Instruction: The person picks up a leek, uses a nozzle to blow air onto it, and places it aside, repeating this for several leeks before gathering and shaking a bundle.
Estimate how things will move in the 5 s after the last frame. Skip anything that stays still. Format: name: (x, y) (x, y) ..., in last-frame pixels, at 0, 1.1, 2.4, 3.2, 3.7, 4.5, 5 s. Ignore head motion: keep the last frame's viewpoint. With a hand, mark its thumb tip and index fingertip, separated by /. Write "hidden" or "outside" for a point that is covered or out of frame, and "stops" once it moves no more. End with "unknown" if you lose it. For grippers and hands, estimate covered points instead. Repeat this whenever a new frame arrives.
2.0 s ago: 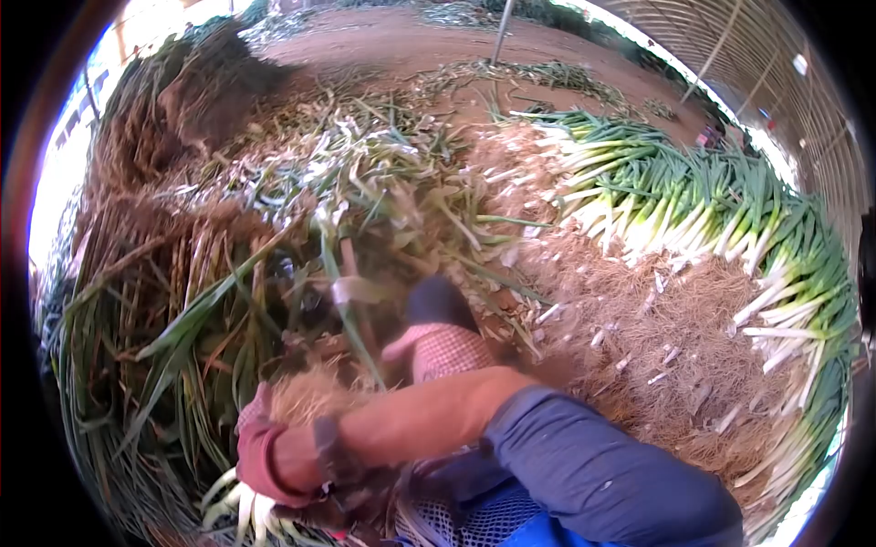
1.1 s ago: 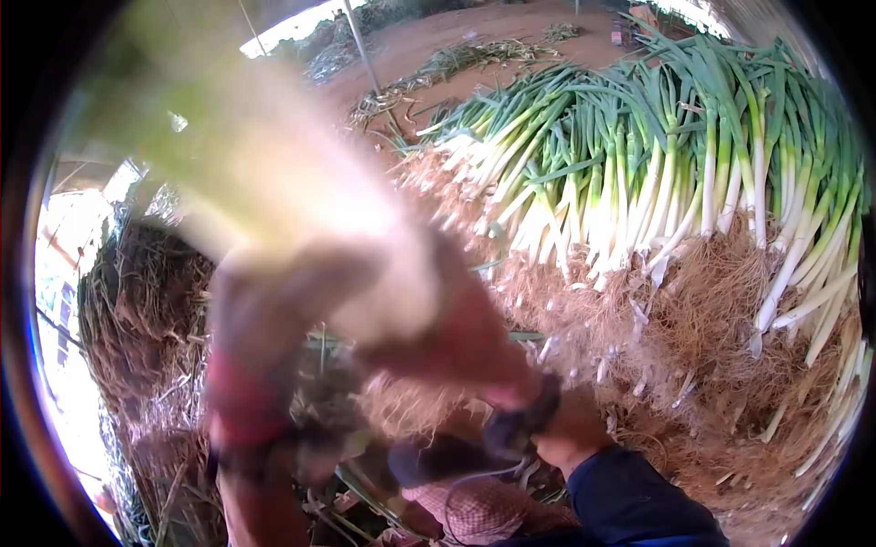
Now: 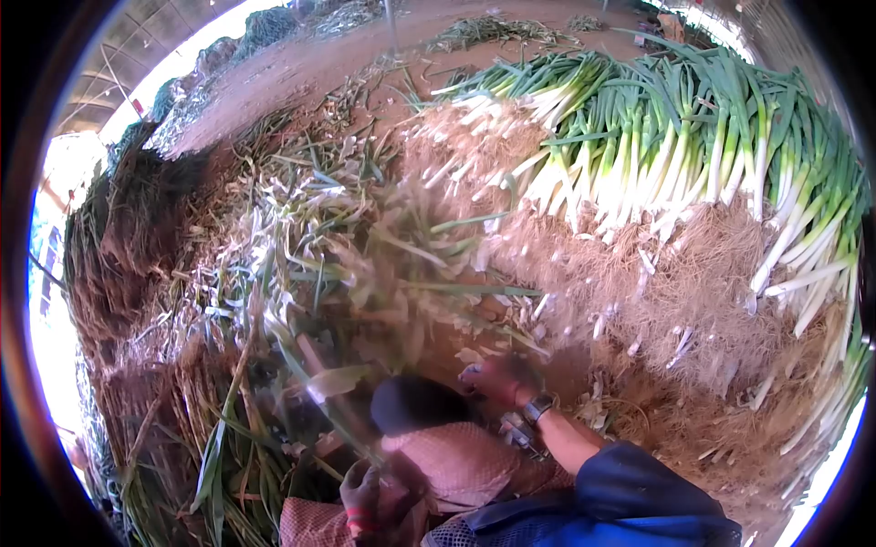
air nozzle gun: hidden (515, 378) (327, 312) (276, 462) (274, 448) (326, 503) (328, 436)
leek: (226, 417) (226, 417) (226, 417) (226, 417) (242, 427) (295, 406) (303, 394)
left hand: (374, 463)/(369, 457) (336, 428)/(312, 422) (224, 449)/(200, 445) (255, 468)/(253, 465) (235, 492)/(223, 491) (324, 490)/(325, 485) (303, 439)/(292, 435)
right hand: (461, 373)/(472, 380) (518, 404)/(528, 404) (369, 346)/(368, 347) (307, 470)/(301, 466) (313, 463)/(309, 457) (355, 523)/(328, 487) (364, 458)/(341, 420)

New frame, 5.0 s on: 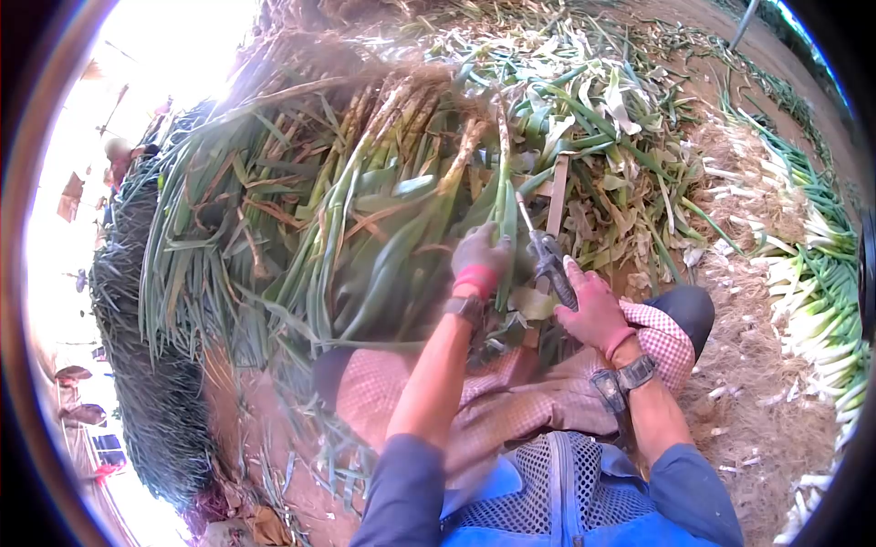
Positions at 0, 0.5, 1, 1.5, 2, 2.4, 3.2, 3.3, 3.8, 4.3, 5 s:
air nozzle gun: (547, 257) (523, 229) (518, 155) (528, 170) (511, 263) (460, 253) (495, 169) (498, 185) (546, 277) (525, 271) (465, 238)
leek: (504, 198) (505, 187) (508, 185) (512, 193) (561, 232) (559, 223) stops
leek: (443, 198) (443, 198) (443, 198) (443, 198) (443, 198) (443, 198) (446, 209) (450, 211) (494, 217) (534, 239) (535, 227)
leek: hidden hidden hidden hidden hidden hidden hidden hidden (475, 197) (475, 197) (440, 193)
left hand: (507, 235)/(490, 221) (509, 217)/(491, 211) (506, 207)/(491, 209) (517, 227)/(496, 229) (519, 304)/(509, 297) (425, 236)/(417, 224) (436, 245)/(417, 233) (445, 249)/(424, 241) (499, 258)/(478, 262) (532, 320)/(519, 309) (451, 257)/(448, 242)
right hand: (561, 306)/(573, 258) (544, 275)/(538, 231) (537, 183)/(527, 150) (551, 202)/(542, 172) (526, 306)/(523, 255) (476, 300)/(475, 252) (497, 203)/(506, 170) (505, 219)/(513, 183) (565, 325)/(563, 273) (537, 318)/(539, 265) (480, 277)/(480, 231)

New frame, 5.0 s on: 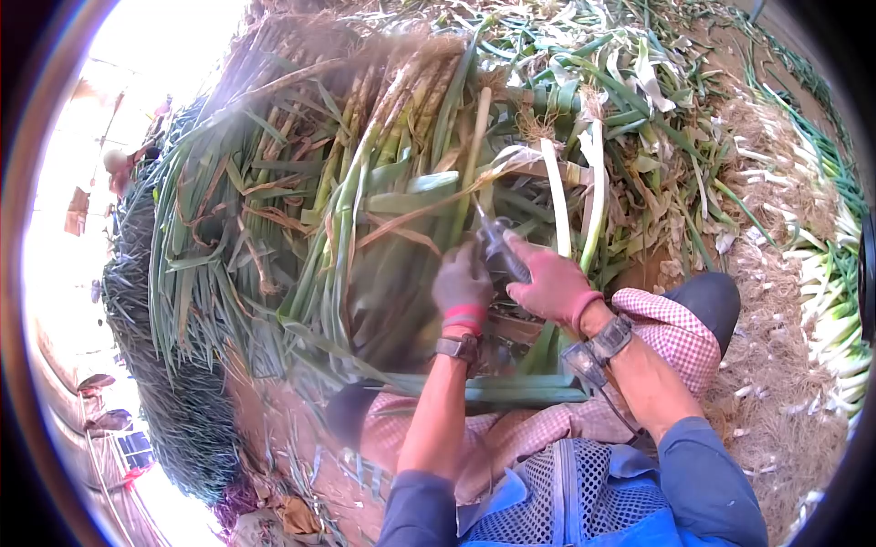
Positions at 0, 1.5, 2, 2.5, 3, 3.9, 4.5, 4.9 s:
air nozzle gun: (495, 243) (573, 268) (482, 289) (418, 238) (416, 132) (541, 248) (475, 222) (419, 200)
leek: (465, 198) (545, 251) (543, 219) stops
leek: (353, 185) (353, 185) (381, 205) (383, 209) (385, 199) (577, 227) (581, 205) (581, 205)
left hand: (479, 260)/(474, 242) (485, 298)/(479, 288) (404, 256)/(362, 242) (404, 260)/(368, 241) (404, 259)/(372, 238) (556, 327)/(545, 296) (391, 179)/(380, 176) (399, 189)/(396, 186)
right hand: (513, 289)/(512, 233) (587, 321)/(587, 261) (511, 351)/(503, 277) (439, 290)/(436, 225) (423, 171)/(434, 125) (572, 311)/(564, 242) (504, 286)/(502, 211) (434, 248)/(443, 192)

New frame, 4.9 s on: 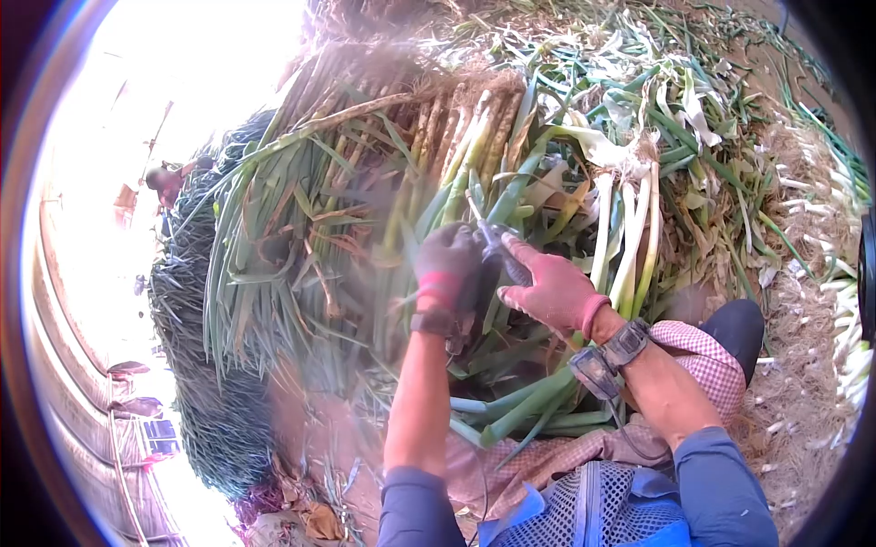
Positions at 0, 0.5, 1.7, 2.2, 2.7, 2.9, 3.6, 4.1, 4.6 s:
air nozzle gun: (493, 243) (495, 172) (534, 167) (569, 267) (621, 296) (613, 254) (571, 160) (564, 150) (597, 296)
leek: (458, 191) (458, 182) (503, 208) (516, 215) (566, 247) (576, 248) (532, 221) (560, 274) (629, 257)
leek: hidden hidden hidden hidden hidden hidden hidden (524, 202) (571, 243)
left hand: (470, 229)/(466, 225) (458, 215)/(438, 203) (510, 259)/(485, 261) (526, 269)/(507, 268) (581, 312)/(553, 309) (593, 318)/(564, 314) (534, 273)/(533, 286) (537, 369)/(528, 363) (560, 300)/(550, 287)
right hand: (506, 290)/(513, 235) (500, 206)/(513, 167) (542, 207)/(549, 167) (589, 320)/(586, 262) (629, 355)/(636, 292) (618, 302)/(624, 244) (572, 192)/(576, 152) (576, 180)/(577, 149) (606, 347)/(614, 294)

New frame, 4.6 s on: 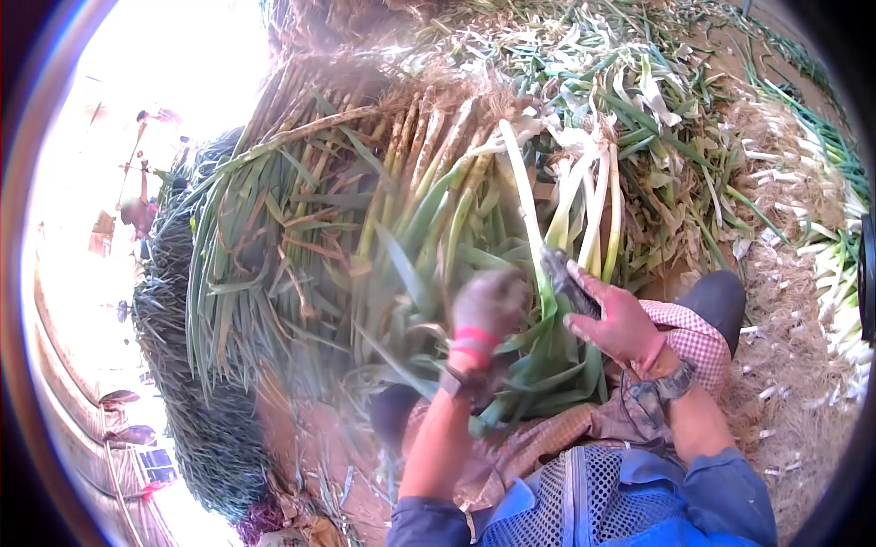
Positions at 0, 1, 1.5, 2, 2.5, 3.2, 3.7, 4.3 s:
air nozzle gun: (558, 271) (501, 226) (505, 157) (475, 268) (473, 227) (498, 217) (541, 294) (530, 178)
leek: (531, 226) (534, 208) stops
left hand: (522, 279)/(513, 269) (439, 127)/(448, 134) (390, 65)/(413, 66) (421, 168)/(420, 162) (437, 244)/(417, 238) (469, 245)/(432, 245) (476, 266)/(450, 261) (479, 265)/(452, 257)
right hand: (572, 320)/(576, 268) (509, 260)/(517, 217) (504, 176)/(519, 146) (494, 317)/(494, 265) (478, 260)/(488, 218) (503, 246)/(512, 201) (555, 342)/(557, 284) (536, 214)/(547, 178)

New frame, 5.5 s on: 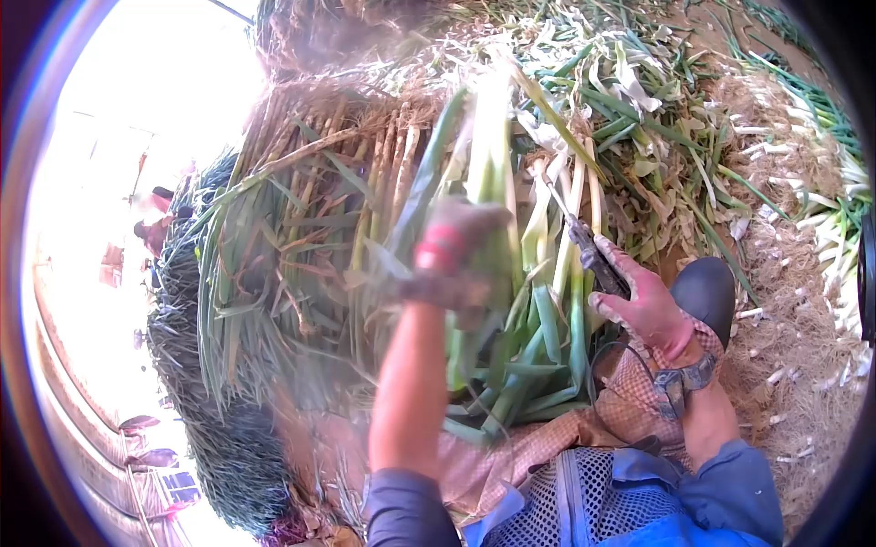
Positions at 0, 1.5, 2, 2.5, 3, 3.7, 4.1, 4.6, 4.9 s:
air nozzle gun: (584, 246) (506, 254) (470, 254) (455, 252) (448, 248) (478, 191) (500, 268) (553, 257) (534, 269)
pair of leeks: (487, 178) (543, 223) stops
pair of leeks: hidden (446, 191) (446, 191) (415, 208) (418, 206) (422, 202) (399, 133) (429, 121) (455, 198)
left hand: (504, 208)/(486, 220) (431, 194)/(429, 198) (388, 160)/(383, 153) (426, 240)/(408, 229) (423, 239)/(412, 217) (427, 245)/(412, 239) (384, 172)/(374, 175) (434, 160)/(408, 172) (472, 231)/(443, 241)
right hand: (593, 297)/(597, 241) (522, 297)/(524, 252) (481, 291)/(486, 244) (463, 284)/(471, 241) (454, 279)/(467, 236) (479, 220)/(495, 181) (516, 311)/(520, 263) (565, 305)/(566, 249) (558, 320)/(557, 266)

